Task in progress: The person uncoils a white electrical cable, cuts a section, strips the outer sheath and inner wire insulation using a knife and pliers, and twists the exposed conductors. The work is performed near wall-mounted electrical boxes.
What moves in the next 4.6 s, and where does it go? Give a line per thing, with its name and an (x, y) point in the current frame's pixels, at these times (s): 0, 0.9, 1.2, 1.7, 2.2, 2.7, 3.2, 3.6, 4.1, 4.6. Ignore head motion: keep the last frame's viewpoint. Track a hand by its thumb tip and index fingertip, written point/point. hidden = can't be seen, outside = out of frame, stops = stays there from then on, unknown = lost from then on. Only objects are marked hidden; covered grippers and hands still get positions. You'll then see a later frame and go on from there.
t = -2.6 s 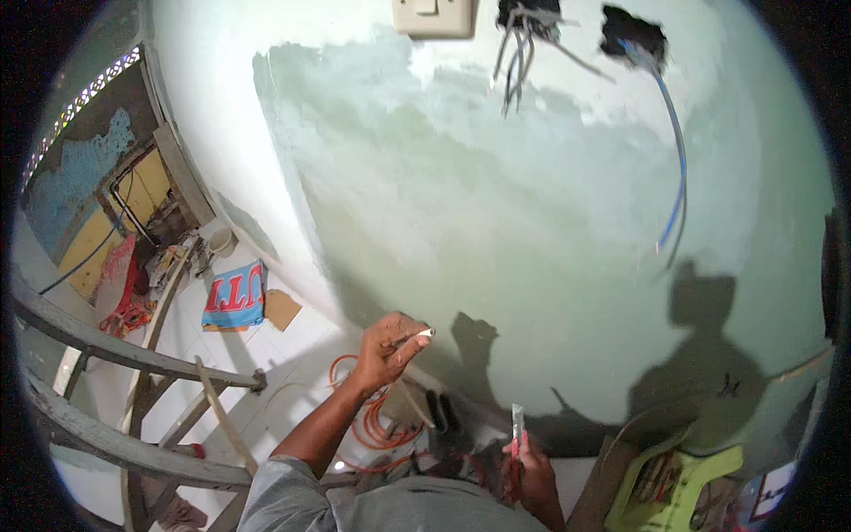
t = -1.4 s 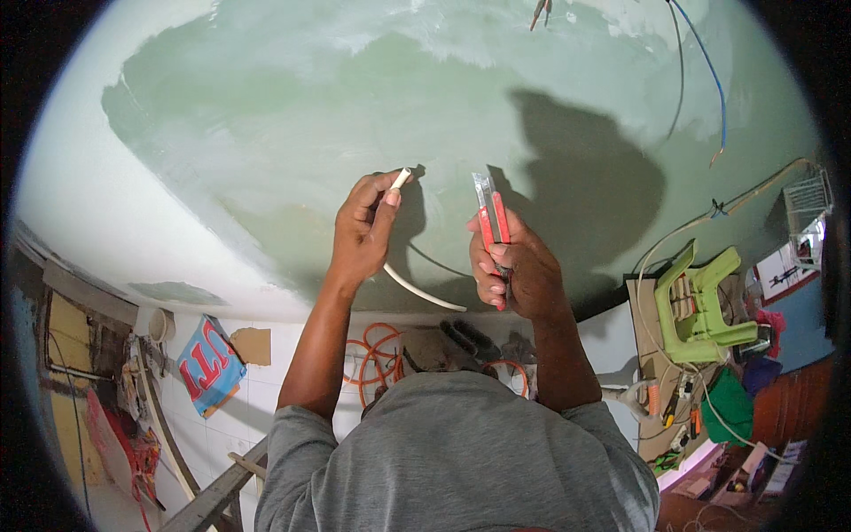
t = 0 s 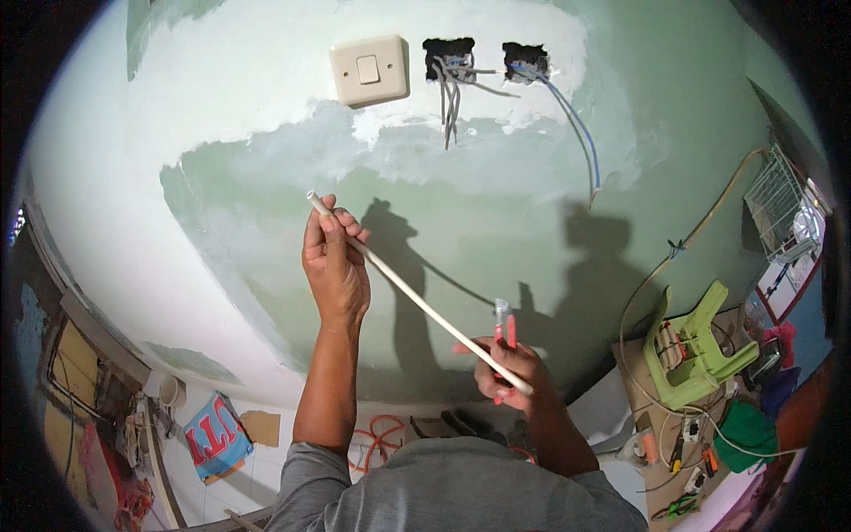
white electrical cable with grey core: (410, 293) (513, 52) (501, 56) (452, 268) (456, 292) (451, 262) (457, 254) stops
red utility knife: (504, 335) (614, 74) (616, 82) (545, 336) (507, 372) (520, 276) (487, 191) stops
left hand: (330, 219)/(335, 199) (412, 128)/(410, 128) (415, 135)/(412, 122) (357, 223)/(412, 220) (448, 273)/(471, 276) (450, 251)/(465, 267) (460, 249)/(475, 251) (462, 247)/(479, 255) (468, 250)/(482, 251) (481, 259)/(481, 251)
right hand: (496, 342)/(461, 353) (589, 89)/(579, 83) (589, 98)/(582, 93) (522, 343)/(514, 328) (485, 384)/(469, 370) (509, 285)/(501, 280) (478, 202)/(481, 202) (479, 196)/(483, 198) (477, 200)/(482, 197) (475, 202)/(483, 206)

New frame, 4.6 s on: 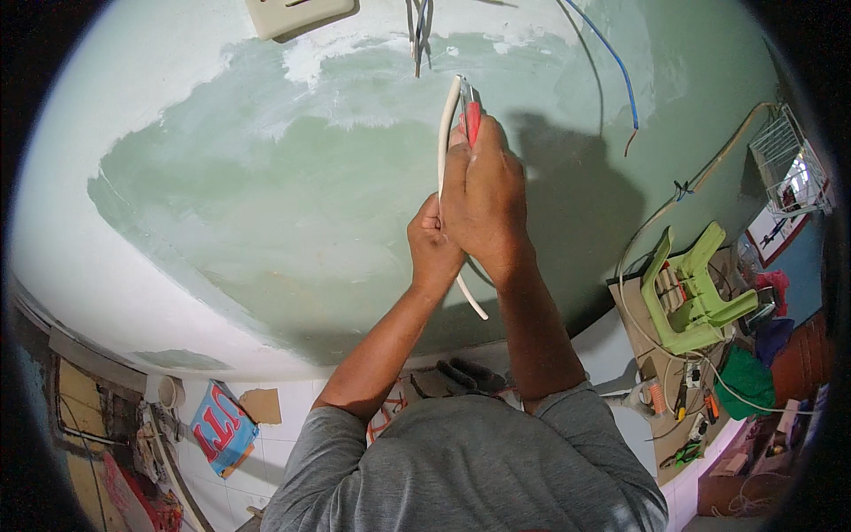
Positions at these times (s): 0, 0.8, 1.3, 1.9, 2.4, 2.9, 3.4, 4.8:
white electrical cable with grey core: (441, 197) (442, 194) (442, 188) (442, 194) (445, 158) (440, 172) (439, 176) (439, 195)
red utility knife: (472, 118) (468, 133) (463, 156) (458, 166) (456, 166) (455, 168) (457, 173) (453, 220)
left hand: (469, 207)/(467, 196) (477, 204)/(467, 187) (473, 204)/(467, 190) (456, 204)/(466, 202) (456, 132)/(426, 132) (454, 107)/(426, 117) stops
right hand: (459, 139)/(469, 143) (454, 155)/(464, 153) (451, 178)/(461, 178) (449, 187)/(460, 182) (447, 183)/(460, 176) (445, 186)/(458, 176) (444, 191)/(456, 184) (444, 233)/(454, 226)

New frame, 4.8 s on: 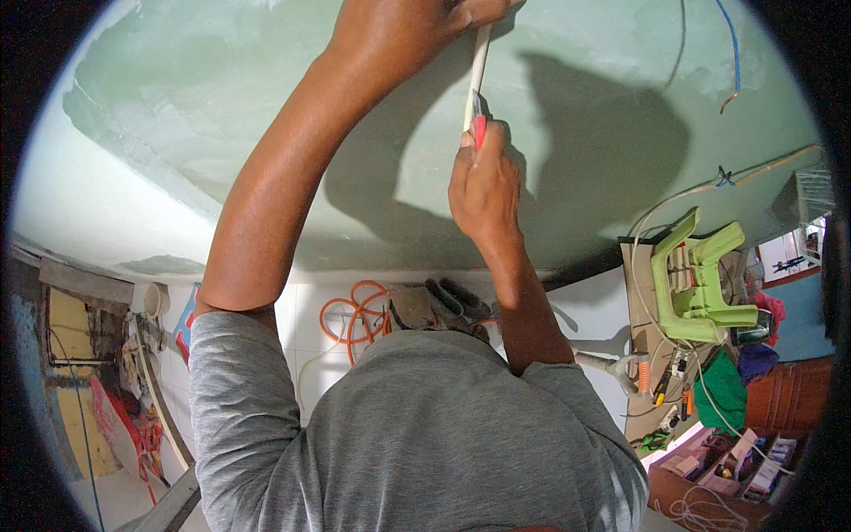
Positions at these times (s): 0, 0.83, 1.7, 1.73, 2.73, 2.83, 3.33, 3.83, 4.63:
white electrical cable with grey core: (473, 90) (472, 102) (483, 107) (481, 106) (480, 113) (481, 117) (492, 126) stops
red utility knife: (479, 128) (480, 152) (494, 126) (493, 126) (494, 158) (495, 158) (504, 146) (508, 156) (503, 178)
left hand: outside outside (524, 29)/(470, 36) (524, 28)/(471, 36) (529, 27)/(475, 38) (536, 40)/(487, 50) (526, 58)/(494, 65) (532, 59)/(496, 66) (537, 58)/(496, 66)
right hand: (465, 140)/(477, 135) (469, 164)/(480, 156) (480, 139)/(492, 133) (480, 140)/(492, 134) (483, 168)/(493, 161) (485, 168)/(496, 162) (489, 157)/(501, 147) (493, 168)/(505, 158) (494, 187)/(503, 178)

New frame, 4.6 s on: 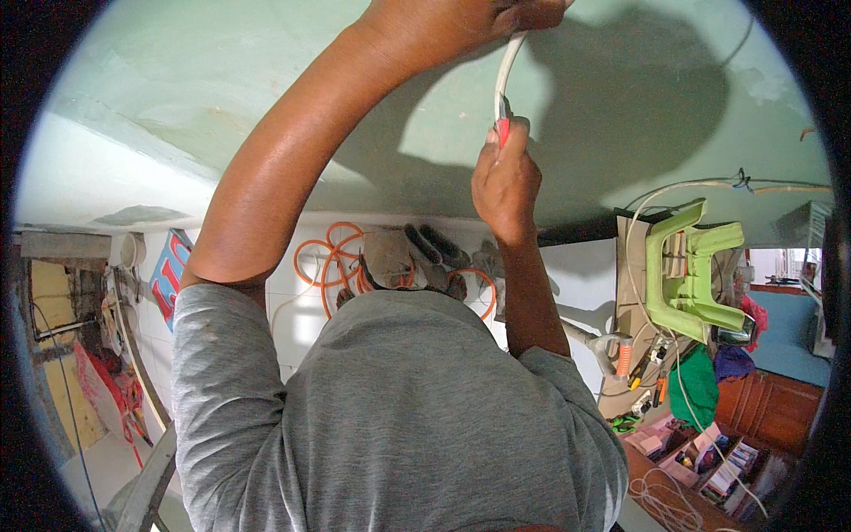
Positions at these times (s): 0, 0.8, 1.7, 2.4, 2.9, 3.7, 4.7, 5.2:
white electrical cable with grey core: (504, 73) (503, 75) (504, 79) (516, 81) (517, 72) (474, 200) (460, 229) (485, 216)
red utility knife: (503, 129) (509, 143) (516, 151) (512, 150) (526, 168) (650, 379) stops
left hand: outside outside outside outside (543, 4)/outside (469, 233)/(461, 225) (450, 254)/(447, 241) (474, 220)/(479, 240)
right hand: (491, 137)/(503, 129) (500, 155)/(508, 147) (510, 160)/(516, 151) (505, 153)/(515, 144) (513, 176)/(523, 167) (646, 379)/(653, 382) (489, 216)/(494, 206) (499, 208)/(499, 198)

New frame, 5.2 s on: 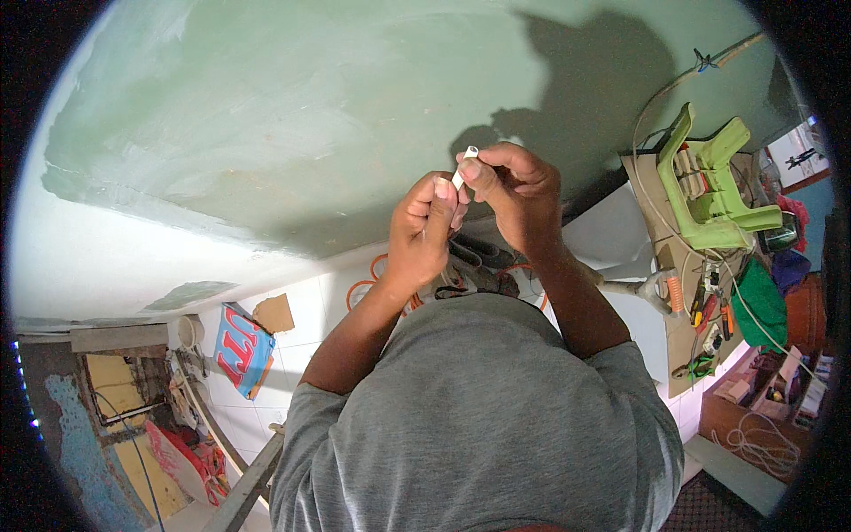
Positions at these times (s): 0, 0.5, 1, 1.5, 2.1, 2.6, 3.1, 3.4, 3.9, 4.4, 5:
white electrical cable with grey core: (459, 180) (442, 185) (441, 206) (420, 196) (315, 239) (214, 333) (345, 236) (416, 239) (414, 227) (387, 226) (398, 218)
white outer cable sheath: hidden hidden hidden (447, 184) (406, 227) (567, 262) (554, 249) hidden hidden hidden hidden
left hand: (447, 184)/(464, 203) (455, 187)/(450, 185) (421, 177)/(447, 201) (421, 175)/(448, 178) (207, 244)/(229, 234) (159, 326)/(174, 303) (328, 220)/(346, 209) (412, 209)/(431, 214) (424, 232)/(429, 224) (400, 230)/(393, 213) (407, 225)/(397, 209)
right hand: (465, 167)/(468, 162) (458, 172)/(459, 167) (464, 176)/(453, 187) (449, 184)/(443, 188) (493, 203)/(503, 226) (587, 263)/(588, 256) (609, 259)/(613, 254) (555, 225)/(555, 208) (433, 215)/(428, 210) (410, 219)/(401, 207) (416, 211)/(408, 206)

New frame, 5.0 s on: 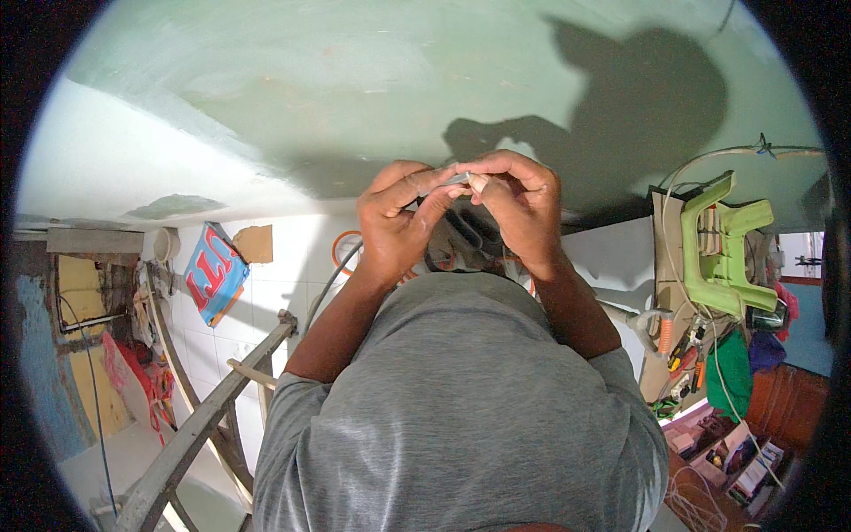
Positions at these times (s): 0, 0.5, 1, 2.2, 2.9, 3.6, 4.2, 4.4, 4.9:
white electrical cable with grey core: (449, 181) (456, 185) (449, 189) (445, 196) (444, 204) (447, 194) (456, 203) (428, 198) (451, 185)
left hand: (455, 191)/(450, 171) (462, 194)/(461, 185) (449, 197)/(446, 202) (454, 204)/(451, 198) (451, 208)/(450, 203) (441, 198)/(443, 202) (451, 217)/(453, 206) (431, 209)/(428, 204) (453, 203)/(453, 199)
right hand: (474, 180)/(466, 172) (481, 180)/(469, 177) (469, 185)/(463, 179) (464, 186)/(459, 190) (458, 188)/(458, 195) (469, 190)/(453, 187) (466, 206)/(461, 195) (446, 203)/(444, 196) (461, 195)/(469, 183)

